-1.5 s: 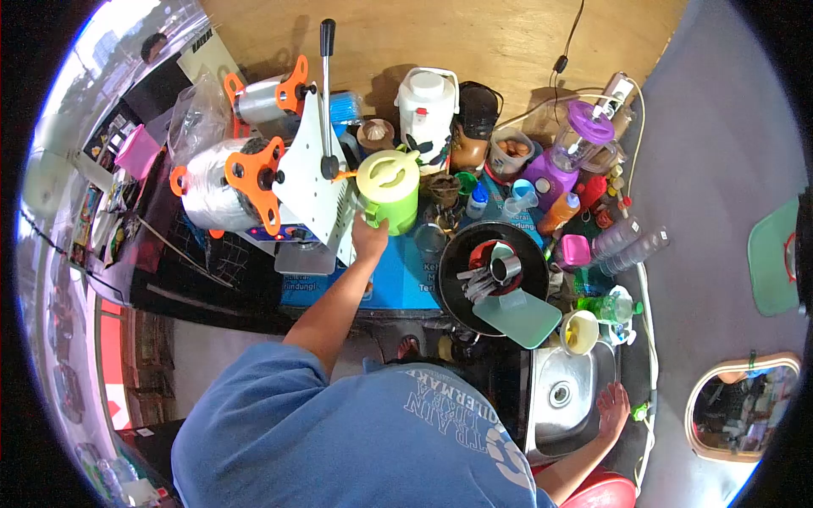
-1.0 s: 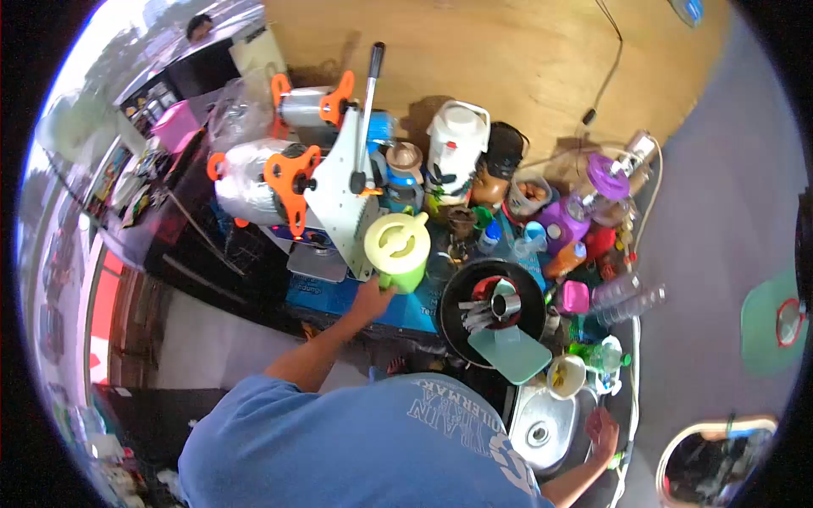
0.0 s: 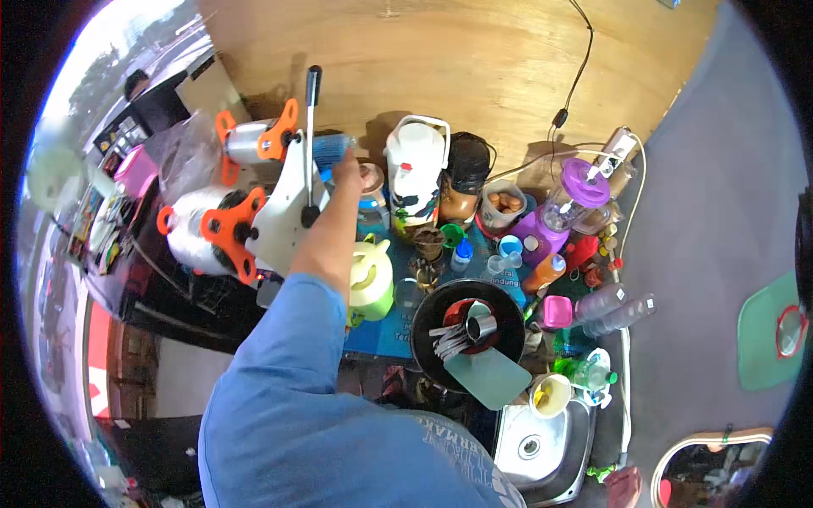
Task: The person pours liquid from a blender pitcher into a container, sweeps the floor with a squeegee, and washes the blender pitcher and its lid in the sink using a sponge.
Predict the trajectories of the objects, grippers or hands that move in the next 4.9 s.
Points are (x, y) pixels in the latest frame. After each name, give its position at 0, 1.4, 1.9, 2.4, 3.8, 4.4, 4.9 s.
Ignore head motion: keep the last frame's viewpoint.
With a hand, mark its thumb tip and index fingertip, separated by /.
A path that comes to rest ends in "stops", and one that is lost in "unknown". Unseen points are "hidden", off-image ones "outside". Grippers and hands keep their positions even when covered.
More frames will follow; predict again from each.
pale yellow pitcher lid: (366, 267) (366, 267) (366, 267) (366, 267) (310, 373) (310, 326) (309, 329)
plastic bag of blue straws: (330, 150) (187, 266) (95, 228) (102, 235) stops
left hand: (352, 146)/(354, 157) (166, 342)/(180, 341) (95, 242)/(100, 243) unknown
right hand: (637, 475)/(626, 475) (629, 409)/(614, 397) (520, 407)/(507, 397) unknown

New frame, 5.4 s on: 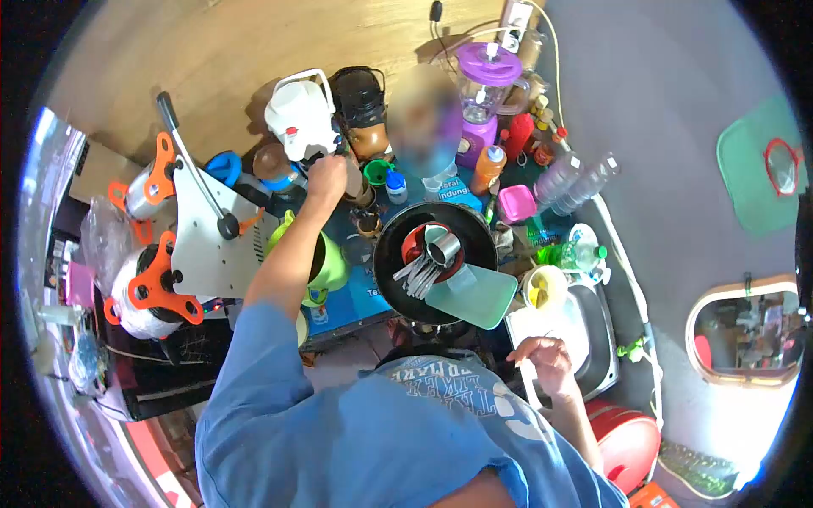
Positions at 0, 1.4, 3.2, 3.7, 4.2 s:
large clear pitcher with blue lid: (224, 170) (224, 170) hidden hidden (178, 178)
brown cloth strainer: (348, 175) (545, 318) hidden hidden hidden
left hand: (340, 167)/(337, 169) (252, 163)/(252, 168) unknown
right hand: (541, 357)/(521, 361) (576, 315)/(571, 328) unknown

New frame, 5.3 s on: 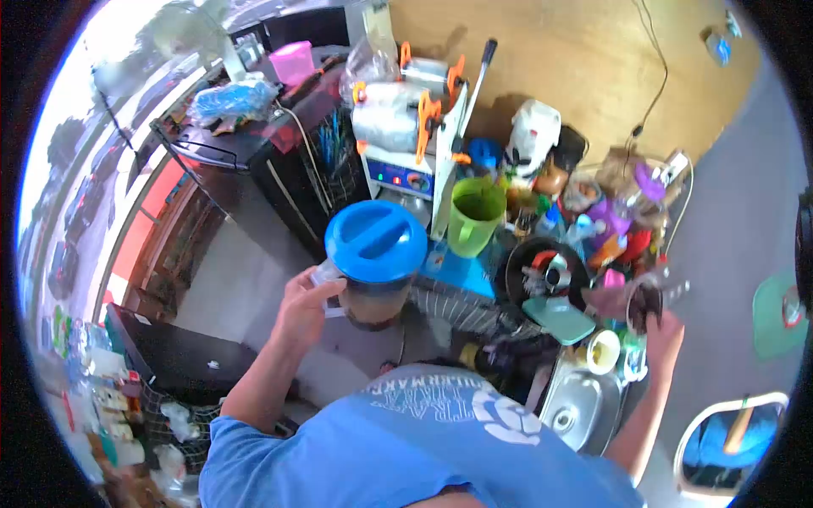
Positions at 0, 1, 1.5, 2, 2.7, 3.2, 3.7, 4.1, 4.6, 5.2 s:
large clear pitcher with blue lid: (375, 264) (370, 254) (434, 216) (462, 202) (472, 209) stops
brown cloth strainer: (631, 304) (500, 170) (502, 181) (505, 194) (500, 201) hidden hidden hidden hidden hidden
left hand: (341, 283)/(343, 273) (330, 266)/(330, 261) (401, 207)/(392, 208) (446, 191)/(434, 189) (486, 179)/(477, 177) (493, 176)/(488, 169) (497, 171)/(491, 163) (496, 172)/(490, 164) (493, 171)/(488, 166) (502, 165)/(498, 163)
right hand: (651, 316)/(652, 318) (525, 178)/(523, 184) (521, 189)/(523, 181) (521, 203)/(522, 192) (505, 208)/(503, 200) (512, 212)/(516, 194) (509, 218)/(512, 207) (503, 222)/(514, 203) (501, 222)/(510, 203) (499, 219)/(506, 204)

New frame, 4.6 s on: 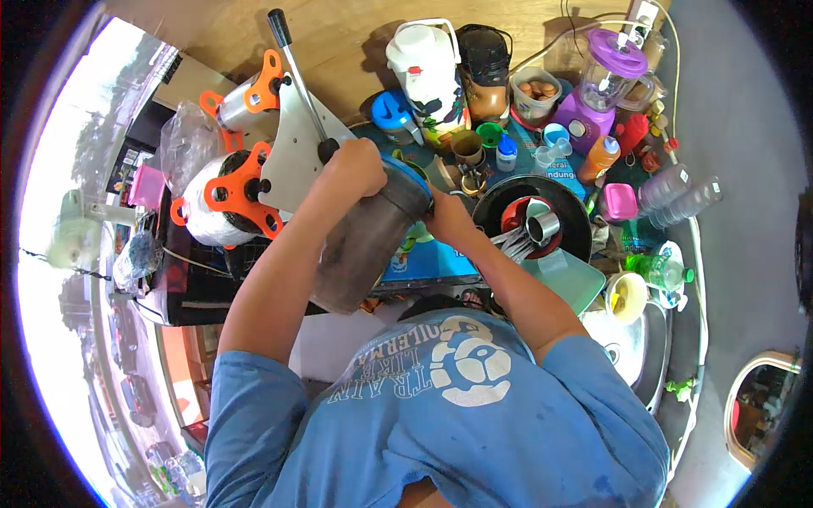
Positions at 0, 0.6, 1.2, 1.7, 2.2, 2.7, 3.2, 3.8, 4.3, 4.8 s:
large clear pitcher with blue lid: (371, 236) (371, 237) (371, 237) (377, 235) (374, 237) (359, 236) (358, 234) (358, 227) (402, 204) (390, 216)
left hand: (369, 176)/(362, 169) (373, 163)/(370, 160) (371, 163)/(371, 160) (372, 159)/(374, 160) (376, 158)/(376, 161) (374, 164)/(374, 163) (381, 162)/(381, 161) (399, 156)/(394, 158) (400, 151)/(398, 144) (399, 149)/(396, 145)
right hand: (426, 216)/(426, 184) (421, 214)/(422, 189) (425, 214)/(427, 187) (424, 214)/(427, 185) (421, 213)/(426, 190) (412, 213)/(419, 192) (416, 212)/(423, 197) (422, 213)/(426, 195) (386, 224)/(391, 204) (401, 215)/(407, 200)

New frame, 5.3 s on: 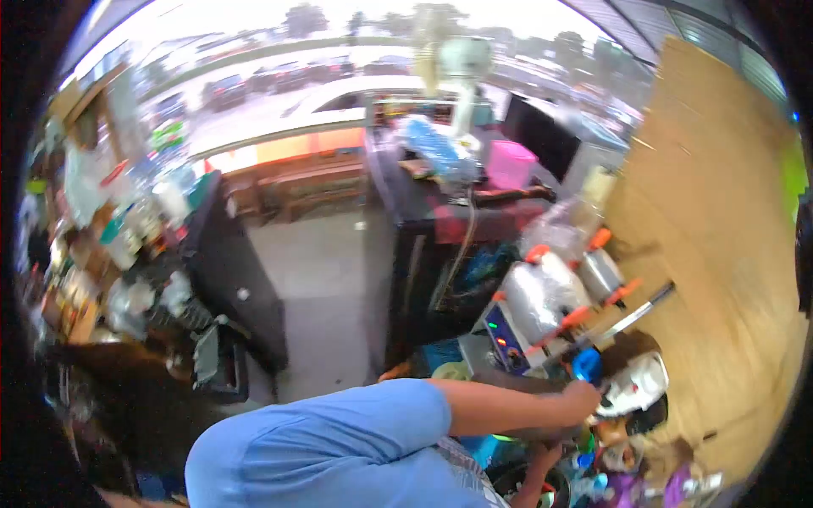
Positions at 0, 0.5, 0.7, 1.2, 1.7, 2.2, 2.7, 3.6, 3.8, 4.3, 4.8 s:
large clear pitcher with blue lid: (527, 406) (530, 410) (532, 408) (533, 409) (532, 415) (537, 422) (546, 425) (581, 398) (590, 391) (611, 372) (619, 365)
left hand: (587, 406)/(586, 402) (589, 404)/(588, 398) (589, 404)/(588, 397) (588, 404)/(586, 398) (584, 403)/(585, 396) (590, 401)/(589, 395) (607, 404)/(605, 399) (661, 393)/(657, 384) (662, 393)/(659, 385) (666, 404)/(667, 401) (664, 408)/(664, 409)
right hand: (540, 433)/(548, 428) (538, 434)/(549, 433) (540, 435)/(552, 433) (539, 434)/(553, 431) (542, 434)/(554, 432) (541, 438)/(557, 434) (554, 442)/(562, 437) (589, 442)/(602, 430) (589, 439)/(604, 426) (590, 440)/(609, 423) (591, 443)/(618, 418)

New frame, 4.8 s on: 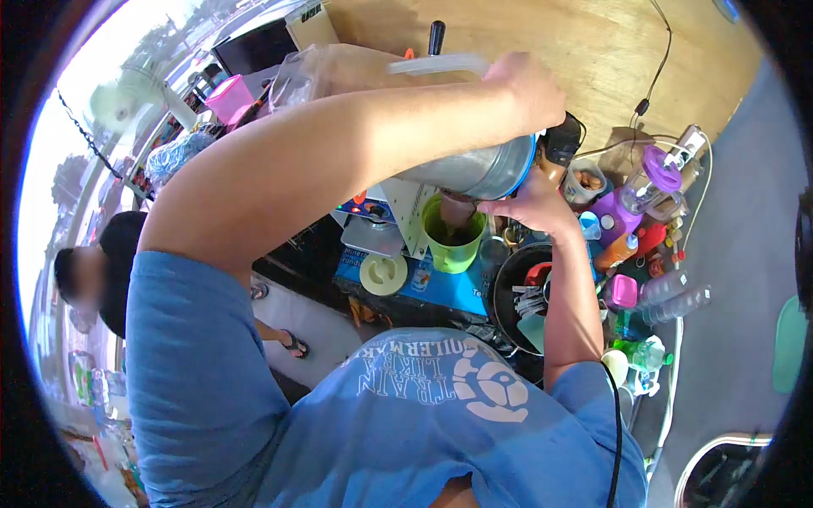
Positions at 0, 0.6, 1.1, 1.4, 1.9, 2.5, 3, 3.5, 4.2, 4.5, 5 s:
large clear pitcher with blue lid: (413, 124) (418, 127) (423, 117) (432, 111) (431, 111) (433, 98) (442, 86) (439, 97) (418, 115) (412, 113) (411, 100)
left hand: (517, 110)/(521, 111) (525, 130)/(525, 130) (536, 133)/(533, 132) (547, 137)/(545, 131) (550, 147)/(545, 144) (559, 151)/(562, 147) (566, 159)/(568, 157) (561, 160)/(562, 160) (539, 138)/(535, 135) (534, 133)/(531, 130) (535, 148)/(538, 147)
right hand: (484, 208)/(490, 163) (488, 221)/(488, 166) (484, 219)/(490, 157) (486, 220)/(494, 161) (486, 223)/(493, 167) (485, 217)/(491, 167) (485, 213)/(494, 171) (487, 221)/(494, 172) (476, 219)/(484, 158) stops

